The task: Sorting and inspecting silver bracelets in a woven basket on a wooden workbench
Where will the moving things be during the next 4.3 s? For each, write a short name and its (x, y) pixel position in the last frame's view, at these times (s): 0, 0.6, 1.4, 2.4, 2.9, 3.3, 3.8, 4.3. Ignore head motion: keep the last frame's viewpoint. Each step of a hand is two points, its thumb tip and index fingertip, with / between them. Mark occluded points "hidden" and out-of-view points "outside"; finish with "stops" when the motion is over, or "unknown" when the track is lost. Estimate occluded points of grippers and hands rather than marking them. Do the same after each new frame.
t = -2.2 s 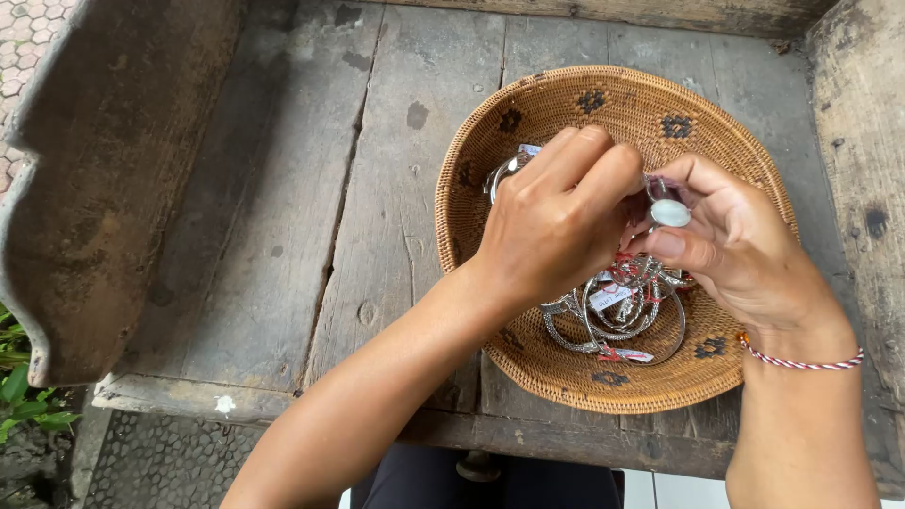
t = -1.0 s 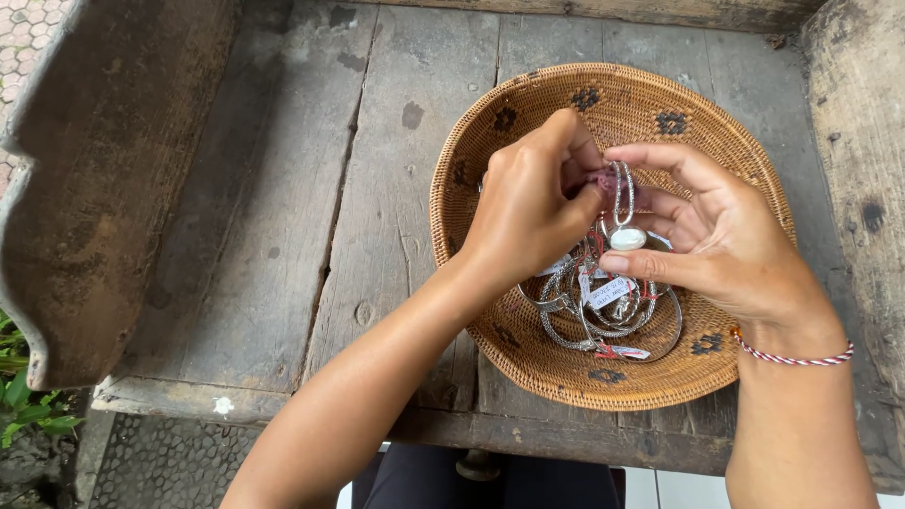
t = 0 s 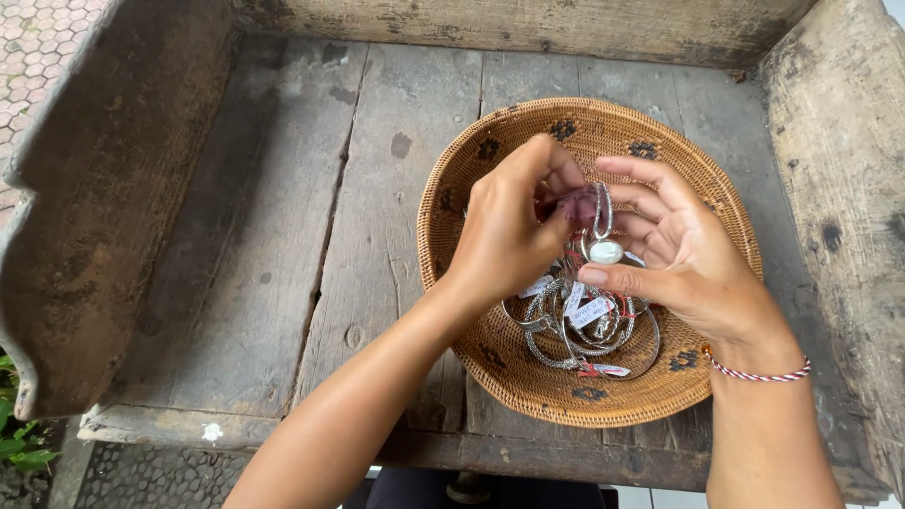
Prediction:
silver bracelet with white oval stone: (602, 239) (617, 228) (610, 238) (589, 250) (622, 235) (618, 236) (631, 245) (632, 254)
small purple polishing cloth: (580, 206) (602, 218) (598, 210) (566, 216) (607, 217) (582, 214) (606, 215) (610, 224)
left hand: (557, 215)/(574, 194) (594, 207)/(610, 196) (572, 214)/(607, 197) (562, 221)/(573, 193) (606, 217)/(597, 203) (590, 238)/(602, 207) (596, 218)/(618, 192) (601, 229)/(618, 202)
right hand: (587, 280)/(601, 168) (604, 249)/(594, 193) (591, 269)/(597, 174) (575, 290)/(599, 168) (603, 259)/(598, 174) (598, 260)/(599, 166) (629, 244)/(603, 170) (639, 246)/(594, 179)

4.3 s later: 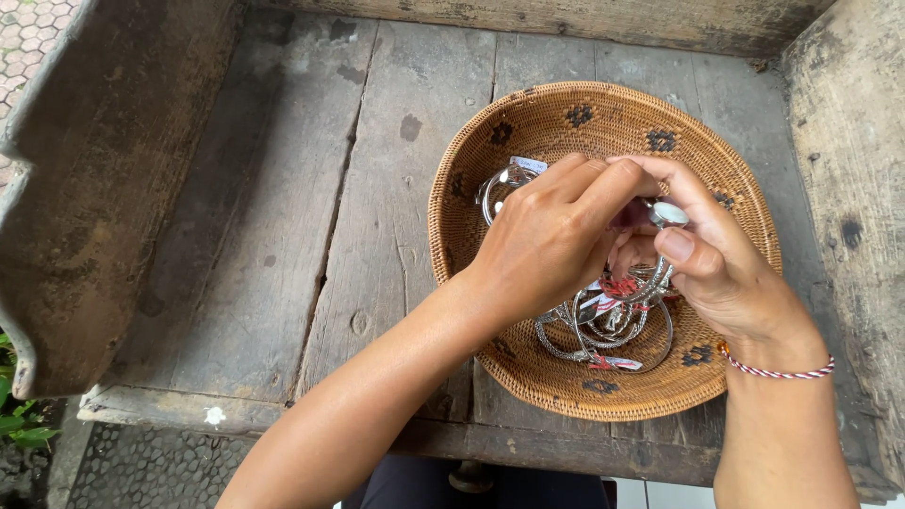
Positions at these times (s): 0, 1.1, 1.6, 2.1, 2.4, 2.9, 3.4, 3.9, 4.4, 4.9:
silver bracelet with white oval stone: (653, 246) (657, 243) (652, 240) (655, 241) (646, 234) (648, 239) (646, 236) (644, 224) (642, 231) (648, 246)
small purple polishing cloth: (631, 215) (632, 212) (627, 215) (628, 206) (617, 206) (615, 207) (614, 213) (599, 195) (612, 198) (622, 206)
left hand: (621, 220)/(641, 192) (607, 232)/(630, 195) (597, 224)/(641, 193) (589, 217)/(626, 187) (586, 219)/(644, 178) (595, 214)/(601, 200) (599, 227)/(624, 195) (591, 212)/(621, 179) (588, 212)/(620, 186) (609, 220)/(618, 197)
right hand: (664, 237)/(614, 168) (682, 196)/(616, 187) (678, 201)/(619, 166) (680, 202)/(617, 171) (668, 203)/(620, 166) (671, 203)/(618, 166) (658, 209)/(621, 157) (650, 222)/(629, 146) (662, 230)/(632, 148) (669, 219)/(619, 164)

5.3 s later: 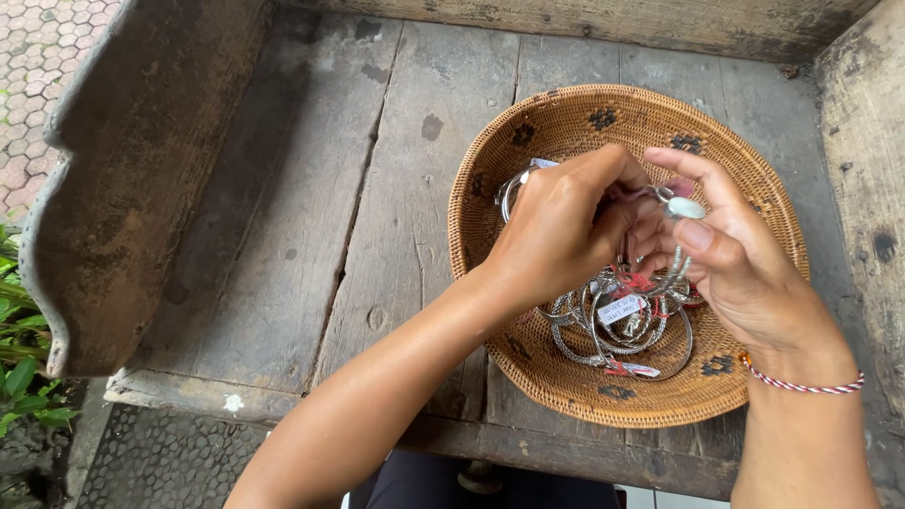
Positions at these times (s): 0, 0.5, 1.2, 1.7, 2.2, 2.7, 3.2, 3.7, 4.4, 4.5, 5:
silver bracelet with white oval stone: (665, 238) (666, 229) (643, 224) (657, 234) (657, 221) (664, 222) (662, 226) (664, 225) (652, 230) stops
small purple polishing cloth: (629, 195) (622, 193) (610, 185) (630, 198) (624, 192) (635, 191) (627, 195) (628, 197) (627, 204) stops
left hand: (620, 216)/(631, 199) (629, 210)/(639, 188) (616, 198)/(609, 196) (647, 202)/(629, 199) (619, 191)/(611, 191) (640, 192)/(606, 199) (623, 203)/(610, 199) (616, 202)/(627, 193) (620, 202)/(602, 199) (621, 203)/(599, 201) (629, 208)/(611, 198)
right hand: (676, 230)/(645, 158) (678, 227)/(649, 156) (643, 246)/(649, 150) (707, 206)/(633, 173) (688, 212)/(658, 159) (710, 187)/(638, 171) (703, 193)/(636, 173) (720, 183)/(632, 162) (698, 200)/(619, 178) (696, 202)/(621, 179) (686, 195)/(622, 173)

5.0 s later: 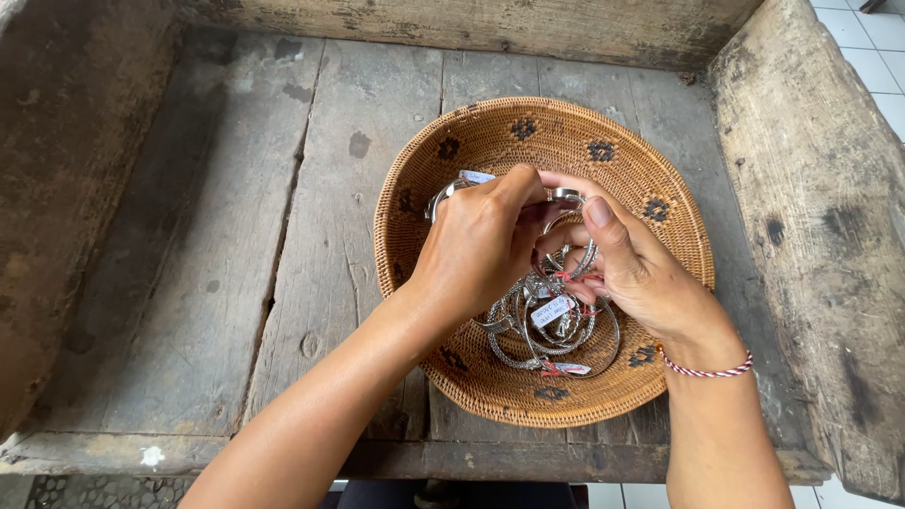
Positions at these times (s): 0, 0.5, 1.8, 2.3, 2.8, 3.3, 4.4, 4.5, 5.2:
left hand: (547, 215)/(529, 207) (557, 234)/(526, 221) (561, 213)/(527, 201) (550, 209)/(519, 202) (555, 211)/(540, 199) (556, 214)/(529, 203) (572, 228)/(539, 203) (545, 219)/(529, 205) (552, 212)/(524, 217)
right hand: (591, 201)/(539, 181) (584, 207)/(539, 189) (619, 210)/(537, 174) (596, 208)/(533, 175) (601, 198)/(557, 185) (595, 199)/(546, 183) (592, 198)/(547, 188) (588, 199)/(548, 187) (587, 201)/(545, 201)

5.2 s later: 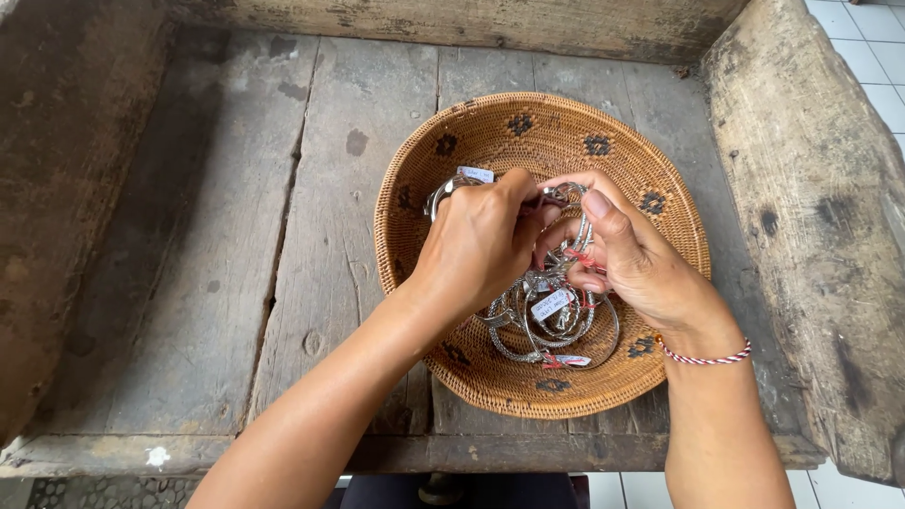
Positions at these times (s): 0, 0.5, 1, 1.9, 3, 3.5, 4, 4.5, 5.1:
left hand: (550, 208)/(523, 214) (555, 217)/(525, 206) (549, 208)/(529, 206) (548, 215)/(541, 201) (523, 212)/(527, 197) (539, 216)/(530, 190) (540, 209)/(521, 215) (544, 206)/(525, 217) (517, 233)/(525, 209)
right hand: (585, 197)/(543, 197) (583, 197)/(536, 197) (588, 194)/(543, 185) (582, 199)/(540, 179) (572, 206)/(540, 174) (572, 210)/(536, 174) (573, 212)/(536, 179) (571, 212)/(537, 180) (565, 217)/(534, 176)

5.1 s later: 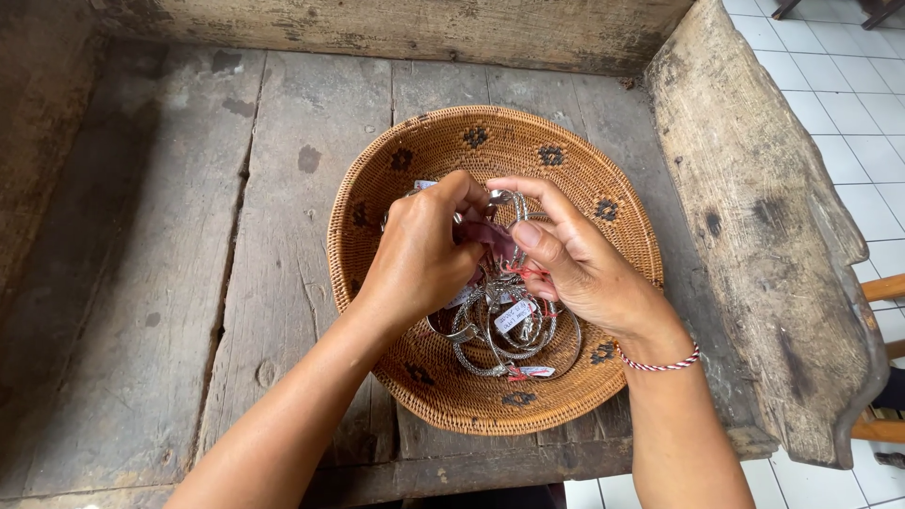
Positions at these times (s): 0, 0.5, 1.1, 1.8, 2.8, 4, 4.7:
small purple polishing cloth: (485, 236) (492, 220) (489, 230) (486, 232) (489, 229) (492, 237) (486, 240)
left hand: (475, 245)/(481, 221) (492, 231)/(479, 218) (495, 238)/(474, 220) (495, 244)/(474, 218) (477, 229)/(478, 221) (478, 239)/(472, 212) (468, 243)/(478, 224)

